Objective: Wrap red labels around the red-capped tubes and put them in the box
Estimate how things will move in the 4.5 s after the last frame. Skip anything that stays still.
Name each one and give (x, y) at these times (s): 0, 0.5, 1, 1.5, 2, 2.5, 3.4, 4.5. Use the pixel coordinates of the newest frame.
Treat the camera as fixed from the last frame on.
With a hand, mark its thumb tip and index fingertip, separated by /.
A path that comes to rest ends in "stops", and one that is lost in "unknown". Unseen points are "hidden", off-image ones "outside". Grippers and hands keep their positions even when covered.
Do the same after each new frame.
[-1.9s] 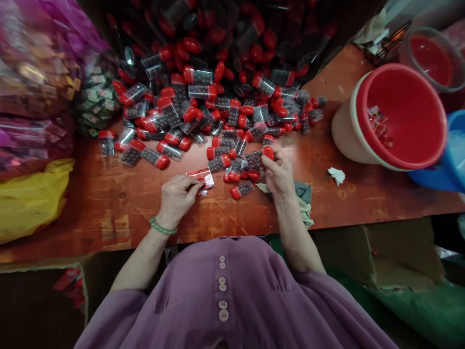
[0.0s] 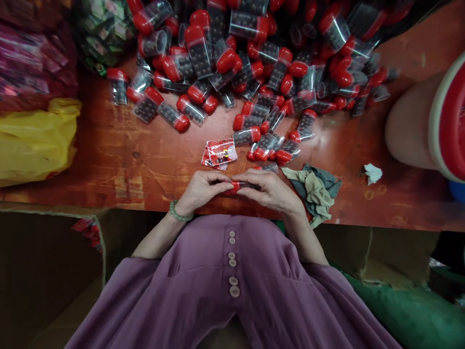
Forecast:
red-capped clear tube: (245, 186) (242, 179) (235, 173) (233, 169) (227, 166) (219, 163) (208, 167) (206, 171)
red printed label sleeve: (224, 183) (221, 178) (213, 162) (210, 156) (201, 158) (195, 155) (188, 151) (198, 168)
left hand: (234, 185)/(234, 184) (220, 177)/(227, 166) (225, 167)/(225, 173) (226, 164)/(226, 165) (220, 163)/(222, 168) (210, 156)/(213, 159) (194, 162)/(206, 165) (209, 171)/(215, 173)
right hand: (236, 192)/(227, 181) (237, 182)/(231, 172) (234, 175)/(228, 160) (233, 175)/(229, 156) (227, 170)/(224, 156) (219, 173)/(214, 156) (211, 176)/(216, 168) (207, 182)/(213, 170)

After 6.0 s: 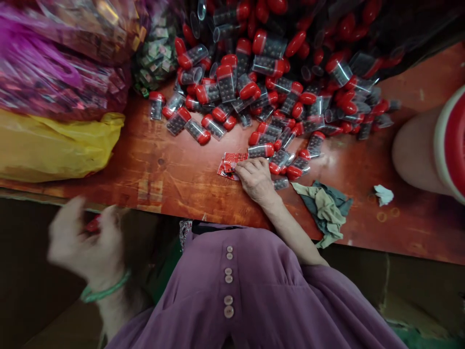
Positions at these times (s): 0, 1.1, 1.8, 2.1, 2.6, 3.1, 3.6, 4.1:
red-capped clear tube: hidden hidden (307, 165) (279, 179) (267, 199) (265, 199) (260, 199) (253, 196)
red printed label sleeve: hidden hidden (242, 164) (243, 167) (244, 183) (243, 192) (242, 193) (234, 188)
left hand: (158, 226)/(173, 199) (237, 170)/(237, 172) (241, 166)/(236, 171) (237, 165)/(238, 167) (242, 186)/(243, 187) (242, 196)/(246, 196) (244, 200)/(250, 194) (231, 198)/(224, 171)
right hand: (235, 172)/(233, 170) (329, 196)/(334, 210) (300, 170)/(297, 157) (283, 179)/(277, 166) (269, 190)/(255, 173) (260, 187)/(250, 186) (253, 189)/(248, 188) (251, 196)/(250, 190)

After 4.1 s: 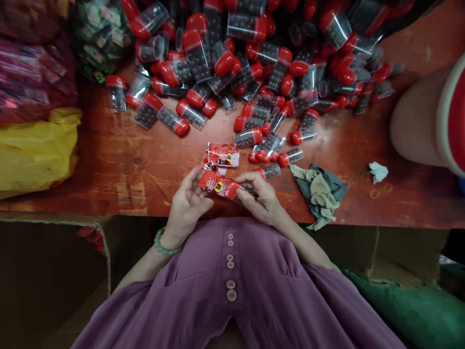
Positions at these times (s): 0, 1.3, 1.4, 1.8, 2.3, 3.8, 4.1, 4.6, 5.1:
red-capped clear tube: (240, 191) (232, 187) (231, 185) (229, 189) (230, 183) (220, 175) stops
red printed label sleeve: (218, 184) (206, 179) (203, 178) (198, 174) (206, 173) (200, 160) (199, 159) (197, 158) (201, 163)
left hand: (215, 198)/(207, 165) (217, 173)/(219, 172) (213, 169)/(215, 171) (213, 169)/(213, 173) (221, 172)/(221, 172) (212, 169)/(213, 169) (213, 168)/(211, 164) (211, 167)/(211, 166) (212, 173)/(217, 172)
right hand: (238, 191)/(236, 185) (224, 190)/(224, 176) (225, 188)/(225, 175) (220, 192)/(220, 175) (224, 183)/(220, 175) (219, 185)/(214, 163) stops

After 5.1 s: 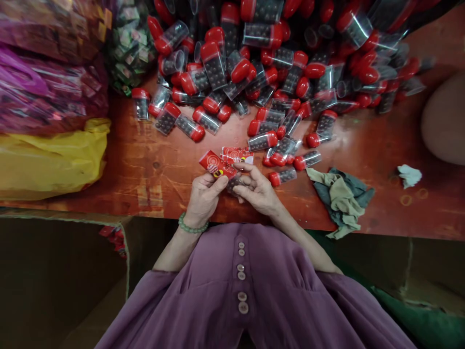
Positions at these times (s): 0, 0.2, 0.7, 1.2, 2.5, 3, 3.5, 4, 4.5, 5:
red-capped clear tube: (235, 179) (231, 180) (230, 182) (229, 179) (134, 230) hidden hidden hidden hidden hidden
red printed label sleeve: (217, 167) (211, 169) (211, 173) (210, 170) (119, 232) hidden hidden hidden hidden hidden
red-capped clear tube: hidden hidden hidden hidden hidden hidden hidden hidden (283, 153) (276, 166)
left hand: (229, 177)/(232, 176) (221, 178)/(224, 175) (223, 178)/(224, 173) (224, 175)/(225, 175) (147, 228)/(151, 229) (197, 221)/(183, 213) unknown
right hand: (232, 188)/(230, 166) (228, 189)/(227, 167) (227, 193)/(225, 171) (225, 189)/(225, 168) (217, 206)/(219, 195) (249, 169)/(240, 165) (249, 169)/(240, 164) (265, 168)/(259, 158) (282, 155)/(275, 144) (272, 174)/(265, 157)

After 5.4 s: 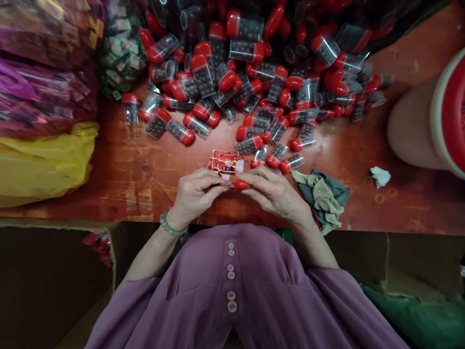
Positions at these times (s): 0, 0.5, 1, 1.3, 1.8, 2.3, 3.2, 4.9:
red-capped clear tube: (246, 184) (239, 194) (237, 188) (237, 188) (236, 184) (229, 180) (216, 184) hidden
red printed label sleeve: (222, 180) (219, 192) (215, 189) (217, 183) (216, 180) (210, 173) (193, 177) hidden
left hand: (229, 187)/(229, 185) (228, 192)/(229, 193) (225, 196)/(227, 179) (224, 196)/(224, 189) (228, 185)/(227, 188) (221, 177)/(222, 184) (207, 177)/(208, 176) unknown
right hand: (243, 191)/(233, 175) (235, 200)/(226, 188) (231, 193)/(228, 189) (232, 190)/(231, 187) (229, 185)/(229, 178) (226, 175)/(226, 174) (220, 190)/(219, 181) (235, 175)/(232, 165)

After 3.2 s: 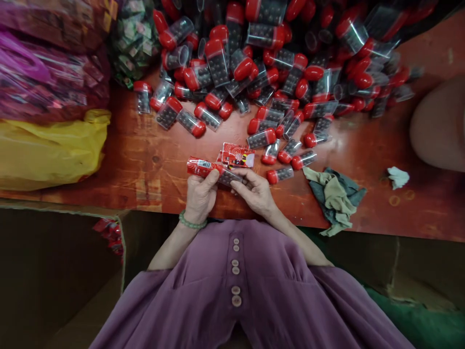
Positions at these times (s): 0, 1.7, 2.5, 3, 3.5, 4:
red printed label sleeve: hidden hidden (244, 155) (242, 156) (243, 161) (240, 178)
right hand: (231, 183)/(229, 174) (245, 169)/(242, 159) (282, 177)/(270, 165) (271, 180)/(267, 166) (274, 180)/(281, 167) (267, 184)/(267, 178)

